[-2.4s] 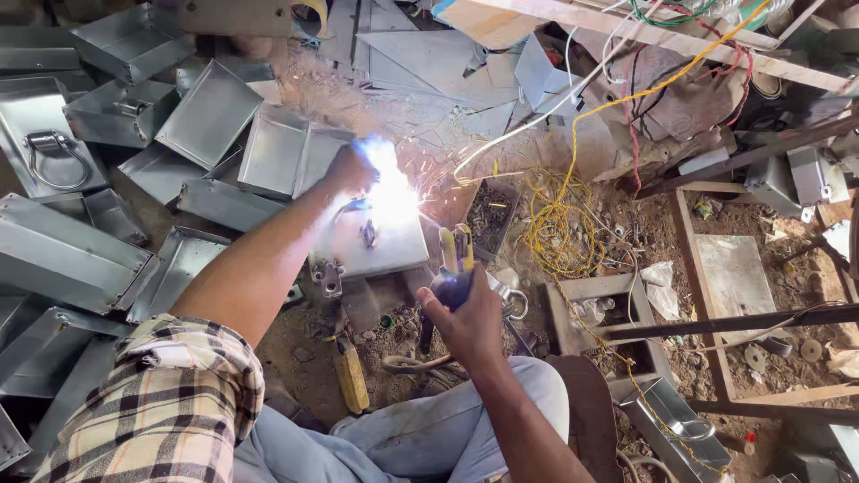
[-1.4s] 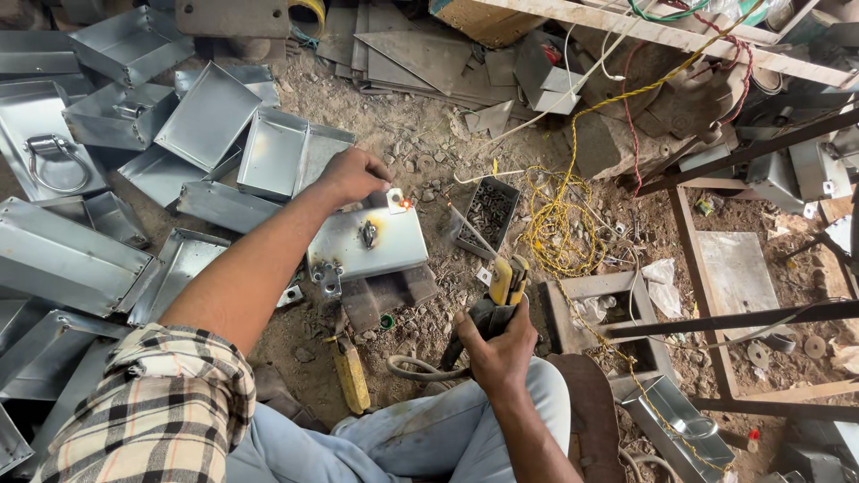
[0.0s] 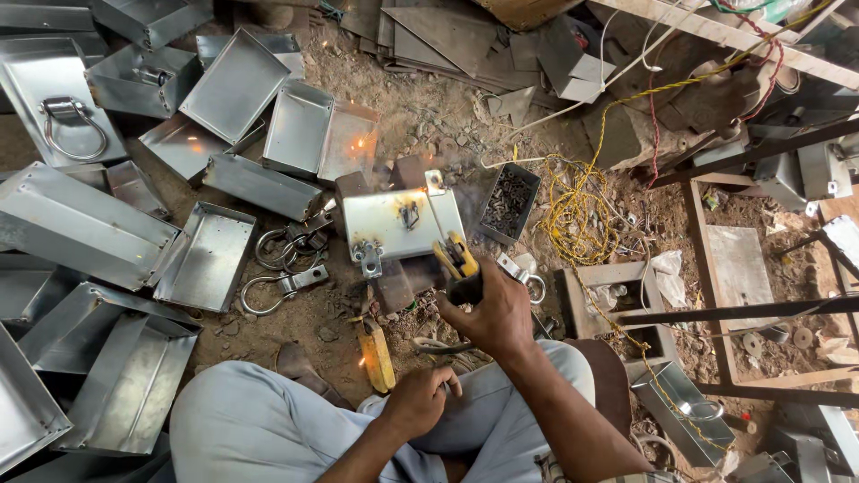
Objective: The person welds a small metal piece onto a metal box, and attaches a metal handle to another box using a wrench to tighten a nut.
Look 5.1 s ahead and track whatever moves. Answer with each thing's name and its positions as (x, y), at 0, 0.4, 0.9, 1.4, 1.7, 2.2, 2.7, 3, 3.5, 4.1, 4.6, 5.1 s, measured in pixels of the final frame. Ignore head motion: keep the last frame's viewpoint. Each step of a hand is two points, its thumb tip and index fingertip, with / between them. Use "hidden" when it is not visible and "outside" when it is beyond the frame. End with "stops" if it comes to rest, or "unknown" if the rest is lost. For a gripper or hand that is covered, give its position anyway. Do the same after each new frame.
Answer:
yellow and black welding electrode holder: (460, 271) (461, 267) (464, 267) (462, 275) (444, 282) (471, 268) (463, 262) (464, 262) (467, 265) stops
right hand: (439, 299)/(466, 282) (440, 298)/(466, 272) (442, 296)/(471, 276) (448, 299)/(471, 275) (449, 299)/(466, 278) (447, 293)/(472, 268) (441, 289)/(469, 270) (441, 291)/(468, 273) (444, 295)/(469, 273) (447, 289)/(478, 265) (442, 288)/(474, 273) (444, 291)/(476, 275)

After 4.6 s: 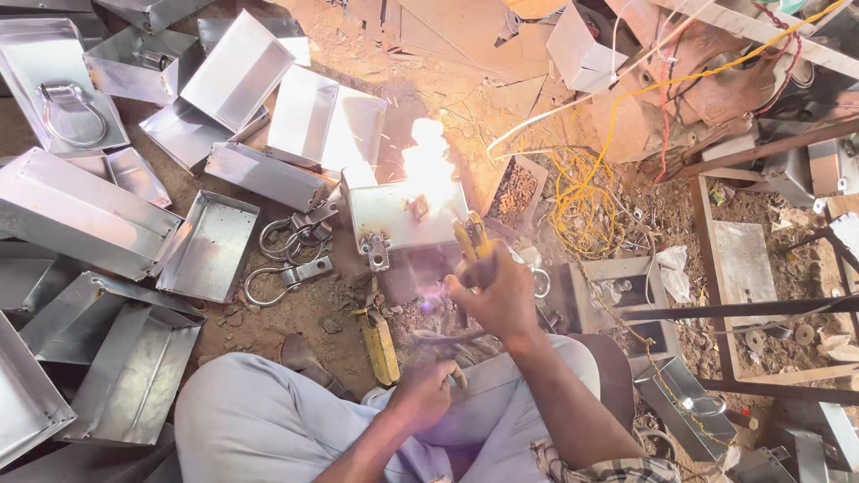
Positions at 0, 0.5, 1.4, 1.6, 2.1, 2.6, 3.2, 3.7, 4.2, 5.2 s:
yellow and black welding electrode holder: (476, 252) (477, 256) (490, 265) (490, 262) (486, 262) (483, 260) (483, 259) (507, 262) (563, 293) (525, 273)
left hand: (445, 380)/(460, 384) (443, 380)/(459, 385) (443, 379)/(459, 382) (443, 380)/(458, 383) (441, 383)/(459, 384) (443, 382)/(458, 387) (445, 381)/(460, 385) (441, 381)/(457, 378) (434, 387)/(451, 387) (266, 403)/(254, 378)
right hand: (447, 280)/(479, 265) (449, 283)/(481, 267) (457, 289)/(488, 270) (457, 287)/(486, 266) (452, 289)/(481, 273) (452, 283)/(479, 270) (449, 285)/(478, 268) (465, 280)/(495, 262) (525, 305)/(546, 297) (511, 264)/(513, 272)

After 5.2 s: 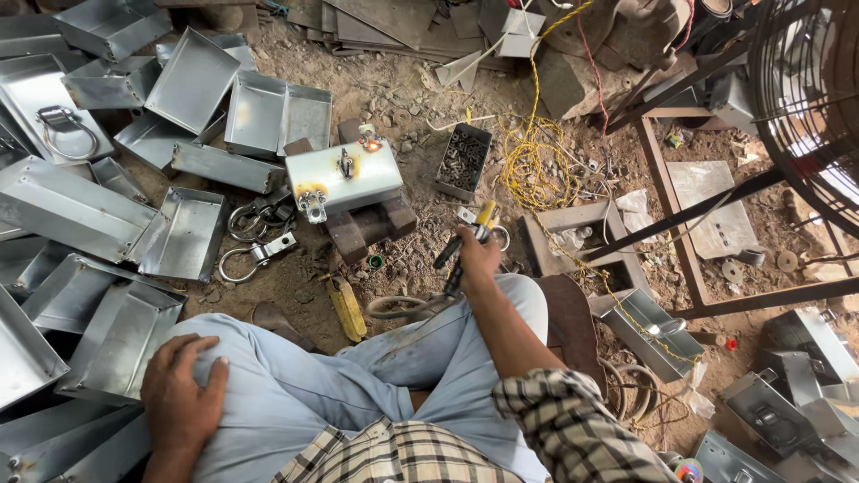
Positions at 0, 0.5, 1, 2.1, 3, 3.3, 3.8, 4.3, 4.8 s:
yellow and black welding electrode holder: (476, 233) (463, 254) (451, 261) stops
welded metal box with ring handle and tabs: (344, 176) (344, 176) (344, 176) (344, 176) (358, 190) (358, 189) (385, 163) (379, 203) (384, 218)
left hand: (225, 360)/(213, 340) (224, 366)/(215, 349) (221, 367)/(214, 352) (279, 194)/(284, 192) (293, 206)/(306, 213) (303, 213)/(312, 212) (379, 135)/(376, 127) (371, 183)/(374, 168) (375, 186)/(379, 180)
right hand: (462, 227)/(466, 235) (460, 237)/(455, 243) (451, 247)/(446, 253) (506, 323)/(506, 309) (498, 317)/(503, 304) (496, 319)/(501, 305) stops

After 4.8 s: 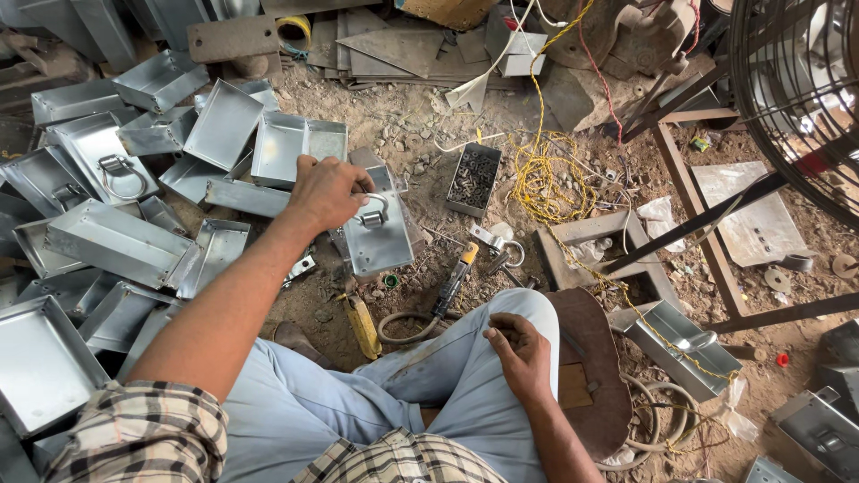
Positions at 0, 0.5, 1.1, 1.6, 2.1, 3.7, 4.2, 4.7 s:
welded metal box with ring handle and tabs: (374, 232) (363, 221) (365, 222) (364, 220) (364, 212) outside (789, 482) (804, 414)
left hand: (366, 202)/(370, 195) (351, 185)/(350, 170) (336, 186)/(335, 167) (340, 175)/(342, 171) (394, 253)/(381, 252) (409, 306)/(403, 281) unknown
right hand: (490, 329)/(494, 316) (488, 329)/(493, 316) (487, 331)/(493, 319) (487, 329)/(494, 316) (493, 329)/(496, 317) outside/(746, 473) (837, 481)/(840, 464) (690, 389)/(700, 359)

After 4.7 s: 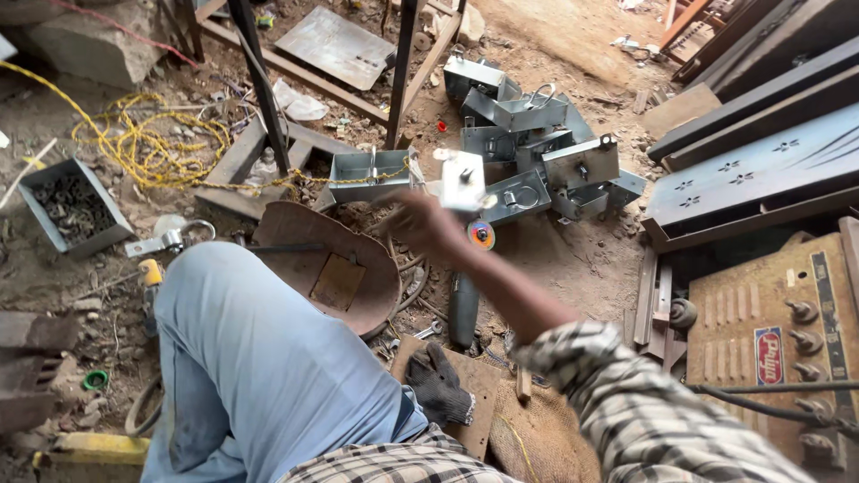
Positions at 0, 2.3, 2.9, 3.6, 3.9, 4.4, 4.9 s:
left hand: (152, 447)/(112, 445) (151, 455)/(98, 463) outside outside (212, 461)/(196, 448) (225, 460)/(202, 437) (229, 455)/(204, 434)
right hand: (391, 230)/(375, 205) (478, 189)/(446, 184) (287, 320)/(250, 325) outside/(96, 463) (152, 463)/(158, 455) (143, 462)/(130, 448) (149, 454)/(136, 443)

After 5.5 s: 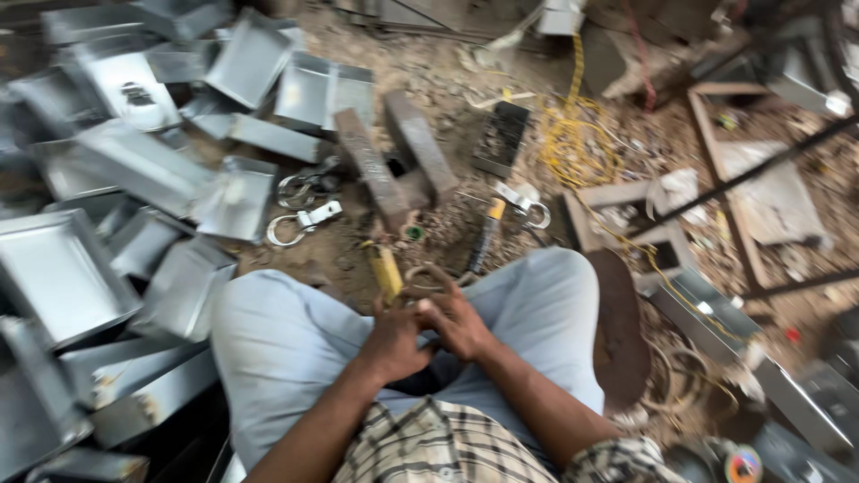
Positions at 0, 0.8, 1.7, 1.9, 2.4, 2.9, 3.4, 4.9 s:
left hand: (434, 350)/(439, 327) (437, 353)/(441, 325) (444, 343)/(442, 337) (445, 341)/(444, 337) (392, 298)/(393, 283) (309, 259)/(299, 229) (312, 258)/(306, 241) (156, 139)/(146, 136)
right hand: (423, 306)/(410, 294) (426, 309)/(411, 295) (528, 276)/(525, 260) (511, 281)/(514, 267) (513, 291)/(518, 281) (456, 261)/(461, 253) (456, 255)/(461, 246) unknown

